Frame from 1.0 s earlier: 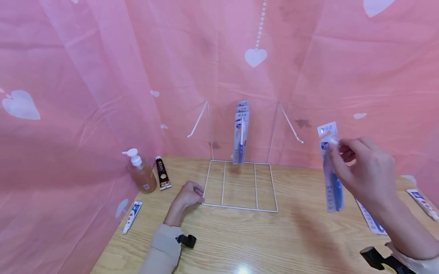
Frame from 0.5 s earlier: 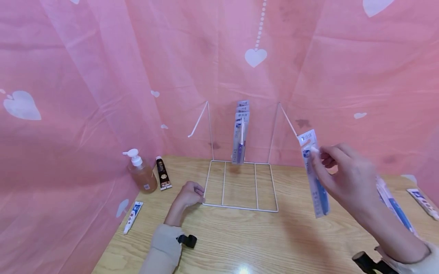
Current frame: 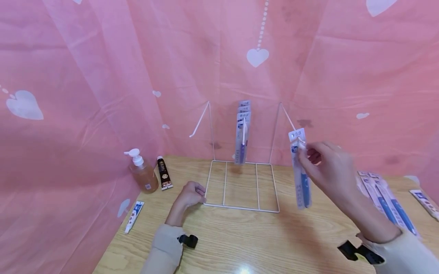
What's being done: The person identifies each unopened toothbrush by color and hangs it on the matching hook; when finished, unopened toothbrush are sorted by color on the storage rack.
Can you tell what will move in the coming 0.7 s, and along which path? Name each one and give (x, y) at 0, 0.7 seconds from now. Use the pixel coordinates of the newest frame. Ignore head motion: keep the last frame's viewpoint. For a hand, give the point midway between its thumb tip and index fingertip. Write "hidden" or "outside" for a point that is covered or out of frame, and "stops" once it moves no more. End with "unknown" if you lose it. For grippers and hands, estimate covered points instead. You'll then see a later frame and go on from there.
packaged blue toothbrush: (300, 169) (282, 142)
right hand: (309, 152) (295, 128)

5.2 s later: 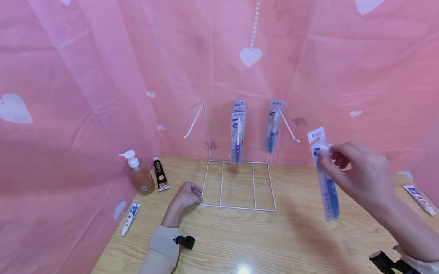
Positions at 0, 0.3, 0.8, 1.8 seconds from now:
packaged blue toothbrush: (325, 175) (312, 174) (303, 172) (276, 135)
right hand: (331, 155) (320, 156) (308, 154) (287, 123)

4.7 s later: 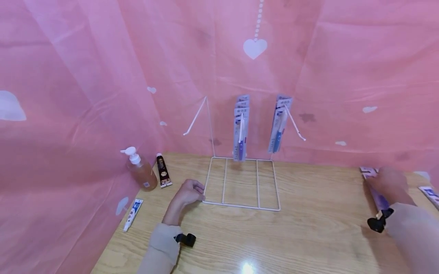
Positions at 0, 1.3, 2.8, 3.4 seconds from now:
packaged blue toothbrush: (379, 198) (373, 165) (302, 158) hidden
right hand: (382, 182) (381, 148) (309, 144) unknown

